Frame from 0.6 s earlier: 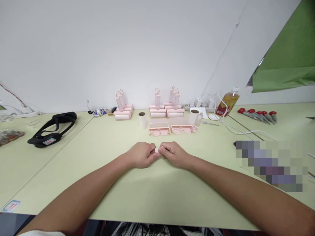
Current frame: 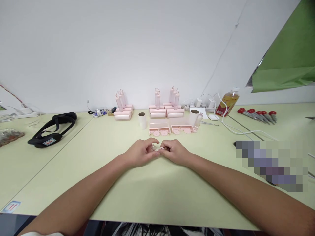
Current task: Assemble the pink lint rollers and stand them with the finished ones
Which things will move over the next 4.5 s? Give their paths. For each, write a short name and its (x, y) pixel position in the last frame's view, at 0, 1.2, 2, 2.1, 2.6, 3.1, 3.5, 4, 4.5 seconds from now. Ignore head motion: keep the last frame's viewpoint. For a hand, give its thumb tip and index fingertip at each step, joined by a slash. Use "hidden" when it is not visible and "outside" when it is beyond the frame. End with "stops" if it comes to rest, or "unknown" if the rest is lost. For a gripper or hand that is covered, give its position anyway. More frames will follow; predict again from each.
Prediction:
clear pink roller handle: (156, 149) (143, 128) (138, 127) (139, 127) (142, 122) stops
left hand: (158, 153)/(159, 146) (147, 131)/(145, 132) (137, 129)/(136, 123) (140, 126)/(137, 118) (146, 123)/(137, 114) (145, 127)/(140, 124) (146, 134)/(140, 130) (148, 134)/(143, 129) (145, 132)/(141, 130)
right hand: (159, 151)/(164, 153) (158, 152)/(156, 153) (158, 151)/(155, 149) stops

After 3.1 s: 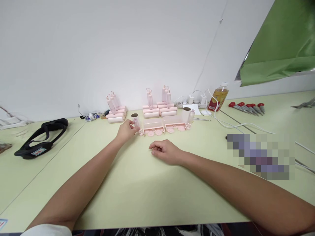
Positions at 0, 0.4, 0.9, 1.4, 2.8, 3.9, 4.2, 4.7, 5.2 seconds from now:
clear pink roller handle: (168, 98) (168, 98) (168, 98) (168, 98) (168, 98) (158, 106) (154, 110) (142, 143) (140, 147)
pink lint roller head frame: (168, 109) (168, 109) (168, 109) (168, 109) (168, 109) (162, 120) (160, 124) (149, 144) (148, 146)
white lint paper roll: (169, 113) (169, 113) (169, 113) (169, 113) (169, 113) (164, 126) (163, 131) (157, 142) (155, 143)
translucent roller cover: (169, 115) (169, 115) (169, 115) (169, 115) (169, 115) (165, 128) (164, 133) (159, 142) (157, 143)
left hand: (139, 128)/(134, 125) (140, 136)/(134, 131) (143, 135)/(137, 131) (139, 133)/(136, 132) (154, 92)/(151, 90) unknown
right hand: (153, 152)/(150, 151) (153, 152)/(150, 151) (153, 153)/(150, 151) (153, 153)/(150, 151) (157, 144)/(154, 147) (156, 138)/(154, 134) (160, 132)/(159, 132) (156, 141)/(154, 141) (155, 142)/(151, 137)

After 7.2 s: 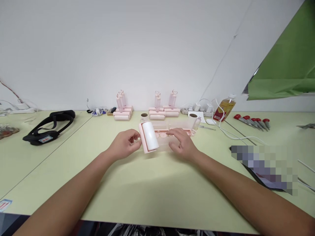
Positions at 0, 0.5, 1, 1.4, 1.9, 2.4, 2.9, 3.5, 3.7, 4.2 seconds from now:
clear pink roller handle: (135, 140) (147, 150) (144, 158) (143, 184) (137, 184) (135, 180) (124, 164) stops
pink lint roller head frame: (143, 138) (159, 147) (157, 151) (156, 166) (149, 164) (147, 162) (132, 148) stops
white lint paper roll: (150, 136) (166, 143) (165, 146) (157, 154) (153, 154) (157, 148) (157, 149) (154, 156) (155, 156) (156, 158)
round pink end cap: hidden hidden hidden hidden hidden hidden (148, 141) (143, 152) (142, 153) (143, 155)
left hand: (140, 141)/(137, 142) (150, 154)/(148, 149) (145, 148)/(146, 143) (152, 155)/(147, 147) (145, 154)/(142, 145) (145, 149)/(142, 145) (129, 136)/(127, 135) (141, 154)/(148, 148) (141, 156)/(149, 149) (141, 159)/(150, 153)
right hand: (171, 143)/(166, 135) (163, 151)/(162, 138) (162, 152)/(160, 141) (155, 161)/(152, 154) (150, 159)/(148, 152) (154, 152)/(154, 140) (154, 152)/(153, 143) (153, 158)/(148, 151) (154, 158)/(149, 153) (155, 159)/(150, 155)

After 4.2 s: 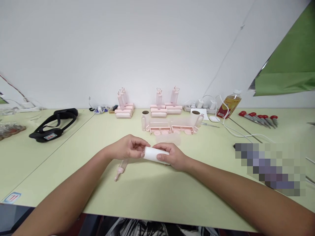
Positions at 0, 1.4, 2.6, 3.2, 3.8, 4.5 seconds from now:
white lint paper roll: (157, 155) (150, 148) (148, 147) (151, 146) (148, 145) (145, 139)
round pink end cap: (144, 153) (137, 143) (135, 142) (136, 139) (133, 138) (144, 147)
left hand: (142, 156)/(150, 150) (138, 144)/(143, 140) (138, 142)/(142, 139) (141, 135)/(143, 136) (142, 136)/(140, 134) (136, 130)/(133, 127)
right hand: (156, 156)/(151, 152) (163, 152)/(153, 144) (160, 152)/(155, 143) (162, 154)/(154, 143) (160, 152)/(156, 142) (161, 156)/(158, 150)

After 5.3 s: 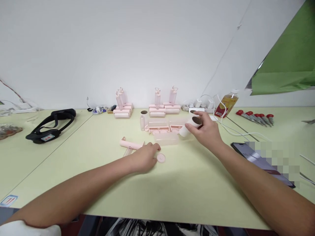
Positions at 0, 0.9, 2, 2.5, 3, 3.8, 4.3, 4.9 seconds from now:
clear pink roller handle: (127, 153) (127, 153) (127, 153) (127, 153) (127, 153) hidden hidden (123, 163)
pink lint roller head frame: (131, 145) (131, 145) (131, 145) (131, 145) (131, 145) (131, 145) (131, 145) (138, 145)
white lint paper roll: (190, 127) (186, 133) (186, 132) (186, 131) (185, 133) (188, 132) stops
left hand: (154, 160)/(159, 152) (160, 143)/(160, 133) (150, 136)/(147, 138) (148, 132)/(144, 136) (165, 138)/(162, 130) (167, 141)/(164, 133) (162, 158)/(158, 155) (138, 143)/(128, 149)
right hand: (186, 124)/(192, 114) (181, 132)/(182, 124) (182, 131)/(183, 123) (182, 131)/(183, 122) (181, 133)/(181, 122) (183, 131)/(184, 121) (190, 124)/(192, 116) (176, 159)/(172, 161)

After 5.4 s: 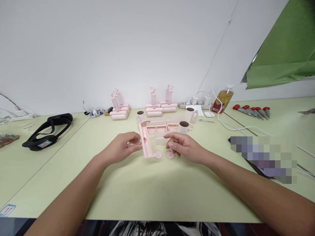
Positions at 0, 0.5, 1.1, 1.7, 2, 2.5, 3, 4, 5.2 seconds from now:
clear pink roller handle: (133, 142) (151, 156) (132, 145) (124, 152) stops
pink lint roller head frame: (146, 140) (167, 160) (174, 131) (167, 143) (166, 145) (166, 146) (168, 144) stops
round pink end cap: (158, 155) (158, 155) (158, 155) (158, 154) (160, 152) (162, 151) stops
left hand: (141, 145)/(140, 145) (157, 163)/(154, 155) (138, 146)/(133, 148) (155, 166)/(149, 165) (159, 170)/(157, 163) (161, 170)/(159, 156) (162, 167)/(161, 154) (160, 162)/(160, 156) (161, 155)/(157, 159)
right hand: (169, 144)/(164, 139) (167, 158)/(160, 158) (176, 133)/(177, 135) (169, 143)/(169, 144) (168, 143)/(170, 146) (170, 148)/(170, 150) (173, 150)/(178, 155) (172, 150)/(176, 157) (170, 152)/(175, 156)

